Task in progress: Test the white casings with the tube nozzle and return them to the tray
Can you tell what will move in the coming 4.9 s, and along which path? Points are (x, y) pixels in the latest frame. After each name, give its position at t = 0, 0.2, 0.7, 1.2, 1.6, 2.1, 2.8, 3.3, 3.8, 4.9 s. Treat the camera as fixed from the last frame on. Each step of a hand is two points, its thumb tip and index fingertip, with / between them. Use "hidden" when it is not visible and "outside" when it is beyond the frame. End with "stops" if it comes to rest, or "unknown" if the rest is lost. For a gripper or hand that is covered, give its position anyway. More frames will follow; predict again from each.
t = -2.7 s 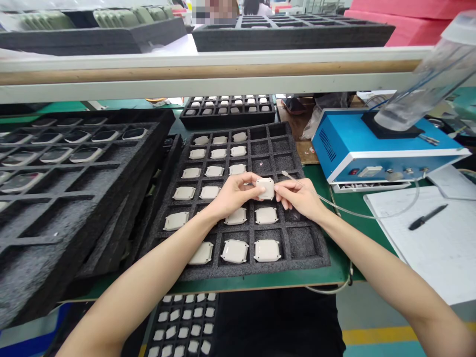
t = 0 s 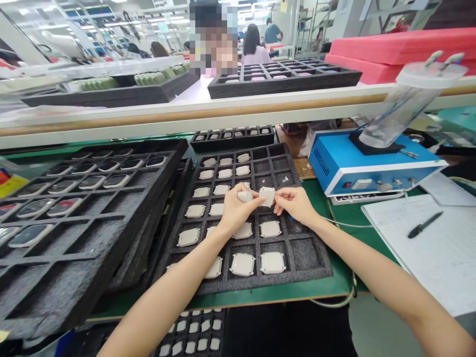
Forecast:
white casing: (245, 196) (248, 198) (255, 194) (252, 198) (263, 197) (262, 198) (265, 203) (252, 190) (245, 180) (272, 198)
left hand: (266, 197)/(252, 200) (268, 196)/(257, 199) (268, 200)/(263, 196) (256, 186)/(256, 193) (268, 195)/(270, 191) (268, 197)/(271, 191) (269, 204)/(270, 198) (254, 186)/(261, 183) (244, 180)/(247, 169) (273, 208)/(275, 189)
right hand: (272, 199)/(272, 201) (275, 199)/(272, 201) (284, 186)/(283, 188) (278, 193)/(277, 196) (276, 199)/(275, 201) (274, 201)/(274, 203) (270, 204)/(274, 205) (391, 224)/(403, 234) (307, 193)/(300, 195) (301, 207)/(295, 210)

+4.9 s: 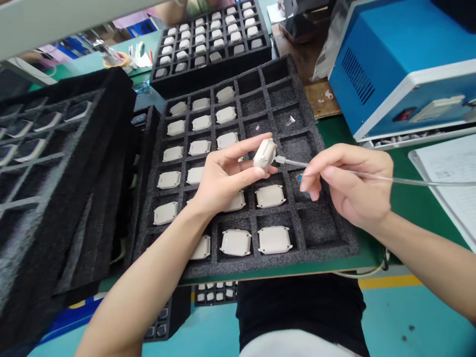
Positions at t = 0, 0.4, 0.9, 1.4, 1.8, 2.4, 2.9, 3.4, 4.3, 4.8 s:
white casing: (265, 155) (266, 155) (268, 157) (270, 155) (270, 160) (269, 161) (270, 162) (268, 163) (268, 164) (262, 164)
clear tube with nozzle: (284, 160) (285, 159) (285, 159) (281, 162) (282, 164) (282, 166) (282, 165) (281, 165) (281, 165) (283, 211)
left hand: (268, 173)/(270, 137) (269, 171)/(272, 138) (271, 174)/(274, 140) (267, 173)/(273, 140) (269, 178)/(273, 145) (269, 180)/(274, 147) (270, 180)/(273, 148) (271, 182)/(273, 148) (269, 181)/(273, 148) (262, 159)/(273, 157)
right hand: (321, 169)/(308, 175) (321, 168)/(306, 174) (319, 167)/(308, 174) (320, 167)/(304, 176) (318, 169)/(302, 179) (319, 172)/(303, 181) (319, 172)/(302, 183) (317, 172)/(303, 182) (318, 172)/(304, 183) (304, 205)/(305, 172)

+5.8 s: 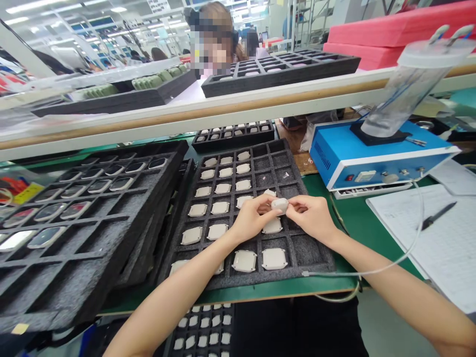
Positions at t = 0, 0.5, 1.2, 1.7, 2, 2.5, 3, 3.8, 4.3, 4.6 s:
white casing: (280, 205) (265, 164) stops
white casing: (269, 194) (269, 194) (272, 195) (279, 192) (281, 194) stops
left hand: (282, 214)/(282, 206) (270, 149)/(269, 151) (275, 201)/(267, 200) (280, 193)/(281, 195) stops
right hand: (288, 207)/(284, 209) (289, 204)/(287, 206) (292, 202)/(289, 205) (293, 198)/(292, 200) (292, 199)/(292, 202) (290, 200)/(291, 203) (288, 197)/(289, 203) (289, 197)/(290, 202) (290, 196)/(289, 201) (286, 199)/(289, 203)

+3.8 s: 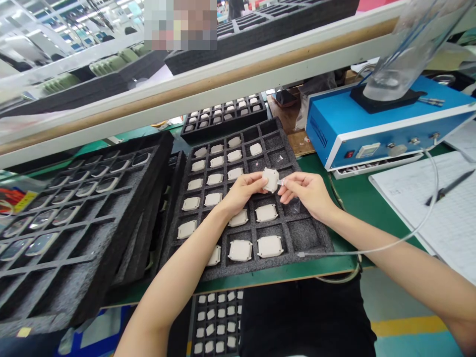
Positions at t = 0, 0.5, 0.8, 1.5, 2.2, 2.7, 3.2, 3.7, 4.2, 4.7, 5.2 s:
white casing: (256, 149) (256, 149) (256, 149) (256, 149) (256, 149) (256, 148) (249, 161) (261, 167) (263, 170) (265, 176) (264, 176)
white casing: (271, 179) (271, 180) (272, 182) (265, 173) (260, 188) stops
left hand: (270, 180)/(274, 182) (271, 181)/(276, 181) (271, 182)/(277, 183) (263, 172)/(266, 169) (251, 154)/(249, 153) (255, 141)/(251, 139) (249, 157)/(251, 158) (261, 169)/(261, 164) (262, 171)/(264, 168) (263, 176)/(270, 174) (265, 175)/(270, 175)
right hand: (280, 182)/(282, 187) (281, 181)/(282, 186) (277, 184)/(282, 188) (279, 179)/(283, 180) (277, 159)/(281, 157) (273, 163)/(278, 173) (275, 160)/(271, 165) (272, 164)/(273, 166) (269, 167)/(272, 169) (270, 173)/(267, 170) (269, 174)/(268, 171)

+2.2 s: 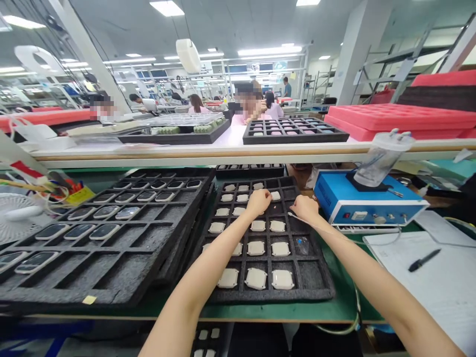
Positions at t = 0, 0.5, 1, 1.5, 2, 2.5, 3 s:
white casing: (275, 195) (276, 195) (273, 203) (283, 210) (284, 212) (286, 217) (285, 217)
left hand: (274, 199)/(272, 198) (277, 190)/(273, 187) (276, 201)/(275, 202) (284, 211)/(283, 208) (284, 213)/(284, 211) (286, 216)/(289, 216) (288, 216)/(289, 218)
right hand: (293, 207)/(295, 206) (290, 209)/(292, 218) (293, 207)/(288, 210) (293, 209)/(293, 211) (291, 211)/(292, 213) stops

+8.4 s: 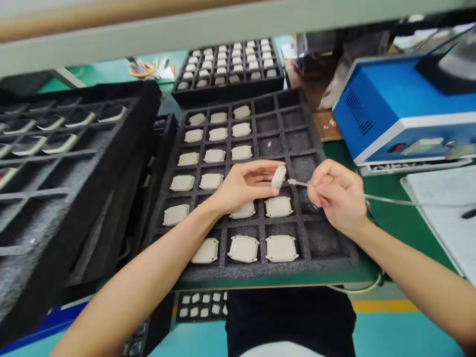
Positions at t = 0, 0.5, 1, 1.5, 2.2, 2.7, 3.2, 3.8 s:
white casing: (279, 178) (280, 180) (280, 182) (279, 182) (280, 185) (280, 185) (280, 184) (274, 146)
clear tube with nozzle: (295, 182) (292, 182) (291, 184) (294, 183) (296, 188) (296, 187) (295, 187) (310, 176)
left hand: (279, 196)/(285, 165) (281, 199)/(286, 167) (282, 201)/(288, 169) (282, 198)/(285, 170) (282, 202)/(286, 174) (282, 202)/(285, 174) (282, 203)/(285, 173) (274, 138)/(272, 138)
right hand: (315, 186)/(318, 186) (312, 185)/(313, 190) (311, 186)/(313, 189) (312, 186)/(311, 187) (311, 190)/(308, 192) (311, 191)/(309, 192) (310, 191)/(308, 193) (325, 179)/(322, 184)

